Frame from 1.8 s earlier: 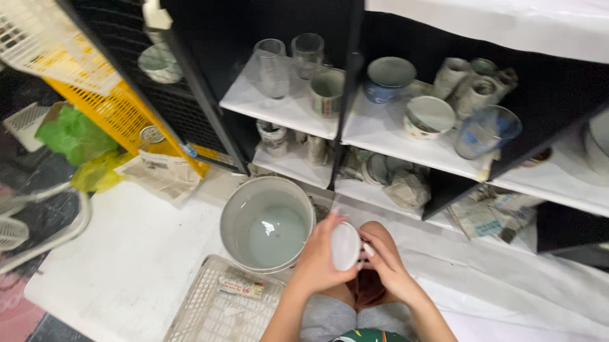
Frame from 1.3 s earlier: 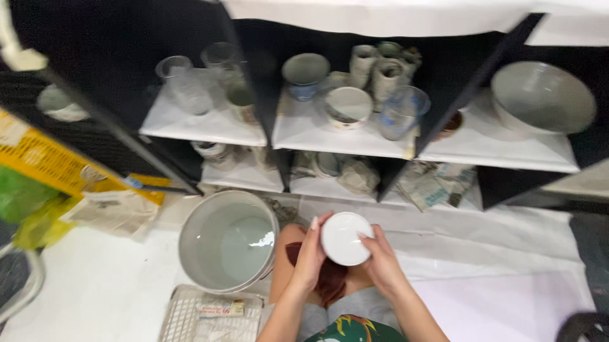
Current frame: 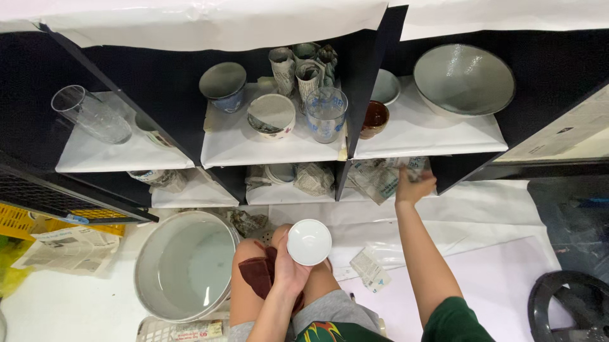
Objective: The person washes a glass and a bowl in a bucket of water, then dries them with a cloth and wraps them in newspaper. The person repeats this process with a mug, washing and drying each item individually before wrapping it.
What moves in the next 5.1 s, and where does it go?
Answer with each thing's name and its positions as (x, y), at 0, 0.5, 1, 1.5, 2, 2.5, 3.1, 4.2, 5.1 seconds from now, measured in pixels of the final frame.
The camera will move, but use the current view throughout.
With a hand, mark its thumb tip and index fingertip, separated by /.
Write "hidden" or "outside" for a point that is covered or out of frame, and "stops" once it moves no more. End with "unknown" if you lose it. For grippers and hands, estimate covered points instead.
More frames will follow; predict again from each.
small white bowl: (309, 242) (309, 242) (307, 256) (279, 282) (265, 284) (207, 288) (273, 252) (263, 249) (276, 239)
newspaper sheet with blue print: (377, 181) (375, 184) (347, 226) (289, 234) (270, 246) (282, 228) (245, 228) (238, 227) (227, 261)
left hand: (286, 234)/(304, 228) (285, 233)/(303, 228) (291, 234)/(306, 223) (278, 264)/(281, 247) (265, 270)/(268, 262) (198, 273)/(202, 260) (264, 238)/(262, 225) (255, 237)/(247, 231) (240, 263)/(249, 249)
right hand: (402, 165)/(425, 171) (387, 191)/(386, 188) (378, 227)/(381, 220) (326, 247)/(344, 212) (327, 240)/(322, 231) (350, 218)/(350, 202) (324, 225)/(308, 216) (304, 221)/(287, 219) (285, 230)/(283, 212)

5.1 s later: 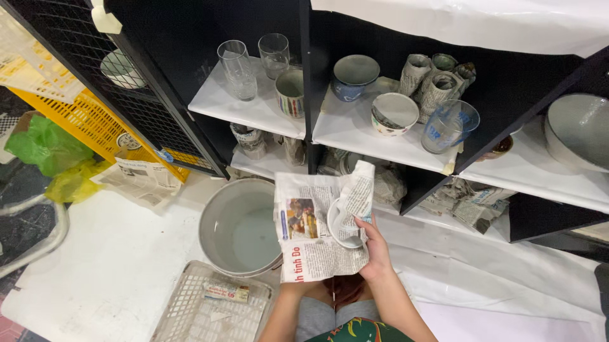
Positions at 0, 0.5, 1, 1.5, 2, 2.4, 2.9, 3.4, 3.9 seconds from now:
newspaper sheet with blue print: (322, 226) (338, 215) (339, 209) (330, 210) (337, 212) (341, 206) (340, 211) (335, 240) (337, 229)
left hand: (306, 236)/(313, 227) (337, 238)/(327, 214) (351, 276)/(348, 242) (333, 232)/(329, 213) (349, 257)/(341, 247) (341, 238)/(341, 232) (340, 232)/(305, 207) (313, 219)/(335, 216) (331, 231)/(337, 212)
right hand: (359, 221)/(357, 204) (357, 221)/(350, 205) (355, 220)/(354, 204) (341, 234)/(348, 204) (354, 226)/(349, 212) (348, 236)/(357, 204) (349, 237)/(357, 207) (344, 242)/(342, 214) (341, 236)/(340, 206)

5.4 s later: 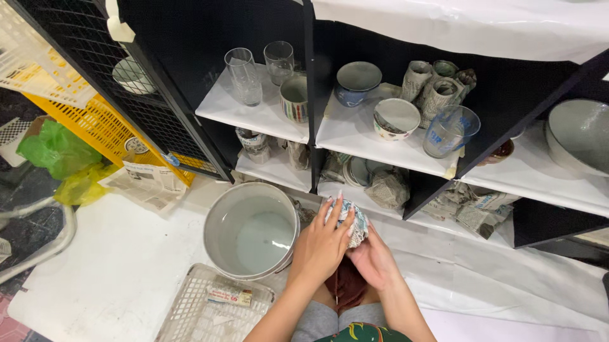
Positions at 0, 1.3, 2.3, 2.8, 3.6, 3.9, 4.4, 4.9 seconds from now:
newspaper sheet with blue print: (350, 222) (292, 236) (248, 295) (223, 305) (218, 304) (225, 308) stops
left hand: (349, 233)/(352, 211) (259, 236)/(262, 212) (224, 305)/(231, 300) (204, 309)/(201, 314) (221, 297)/(208, 301) (220, 268)/(199, 264) (301, 143)/(287, 121) (306, 110)/(295, 107)
right hand: (367, 223)/(353, 212) (299, 223)/(292, 209) (244, 292)/(244, 281) (253, 274)/(254, 274) (271, 232)/(265, 233) (294, 218)/(286, 216) (367, 202)/(363, 191) (379, 206)/(373, 198)

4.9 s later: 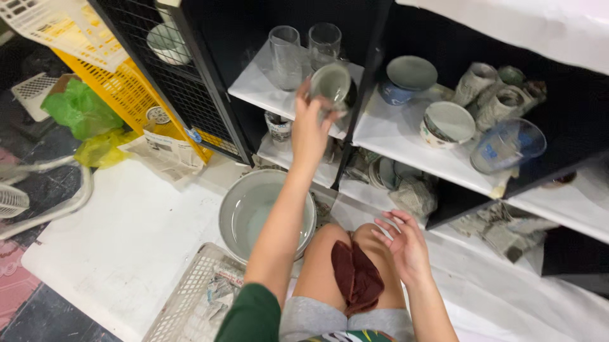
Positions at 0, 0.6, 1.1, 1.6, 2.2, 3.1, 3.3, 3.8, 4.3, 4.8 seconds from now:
colorful striped mug: (332, 88) (313, 213) (321, 224) (298, 221) (283, 236) (276, 221) (277, 230) (280, 236) (272, 209) (281, 221)
left hand: (339, 113)/(328, 108) (303, 236)/(300, 224) (305, 239)/(290, 208) (277, 223)/(278, 214) (266, 224)/(268, 223) (255, 208)/(265, 207) (255, 214)/(264, 211) (265, 219)/(262, 224) (250, 200)/(259, 200) (265, 210)/(269, 212)
right hand: (400, 223)/(394, 213) (334, 212)/(318, 186) (342, 210)/(311, 214) (284, 221)/(298, 209) (286, 245)/(285, 221) (270, 207)/(277, 203) (265, 213)/(285, 213) (278, 232)/(271, 220) (260, 213)/(265, 189) (276, 229)/(279, 204)

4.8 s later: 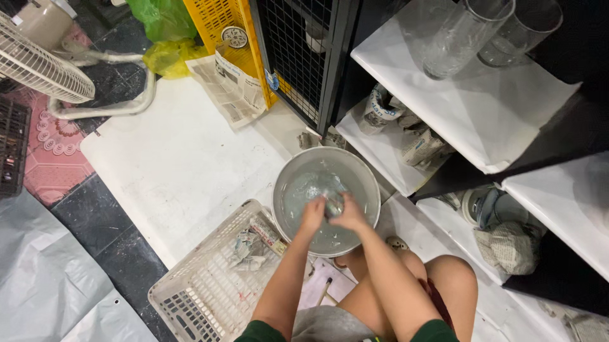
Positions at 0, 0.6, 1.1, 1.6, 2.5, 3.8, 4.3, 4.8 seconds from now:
colorful striped mug: (332, 205) (330, 221) (341, 204) (332, 197) (325, 214) (315, 197) (322, 219) (354, 246)
maroon cloth: (438, 304) (438, 304) (438, 304) (438, 304) (438, 304) (438, 304) (438, 304) (460, 327)
left hand: (324, 194)/(326, 197) (327, 202)/(328, 204) (347, 213)/(338, 209) (315, 184)/(326, 185) (309, 196)/(309, 194) (325, 213)/(301, 188) (335, 233)/(312, 197) (370, 268)/(347, 218)
right hand: (329, 219)/(341, 192) (329, 206)/(334, 212) (354, 191)/(339, 192) (344, 188)/(345, 186) (311, 220)/(336, 200) (329, 221)/(338, 213) (406, 280)/(425, 276) (494, 306)/(480, 301)

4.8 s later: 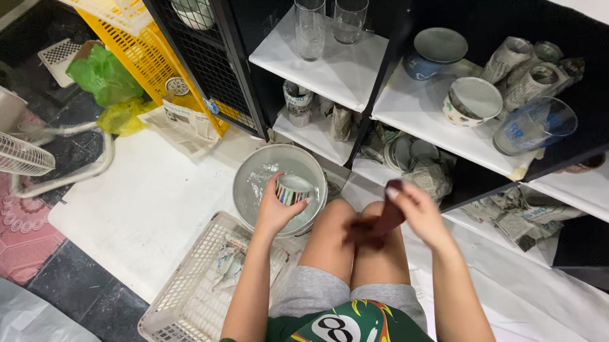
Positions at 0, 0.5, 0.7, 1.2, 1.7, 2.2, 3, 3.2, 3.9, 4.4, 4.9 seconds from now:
colorful striped mug: (292, 190) (322, 190) (306, 173) (312, 189) (326, 190) (322, 191) (312, 186) (319, 180) (325, 186) (321, 192) (295, 185)
maroon cloth: (379, 220) (360, 160) (289, 192) (331, 174) (324, 203) (357, 184) (331, 168) (333, 163) (334, 157) (354, 162) (312, 159)
left hand: (307, 201)/(282, 172) (340, 210)/(306, 166) (335, 211)/(316, 171) (316, 201)/(310, 165) (320, 195)/(335, 159) (329, 191)/(316, 160) (300, 180)/(301, 185) (309, 175)/(310, 180) (304, 194)/(310, 180) (298, 196)/(308, 180) (288, 187)/(298, 175)
right hand: (392, 194)/(387, 197) (350, 170)/(355, 148) (317, 207)/(314, 191) (302, 164)/(297, 175) (348, 167)/(320, 175) (389, 178)/(364, 170) (346, 177)/(336, 164) (351, 167)/(326, 156) (348, 163)/(328, 165) (337, 167)/(343, 167) (316, 186)/(314, 167)

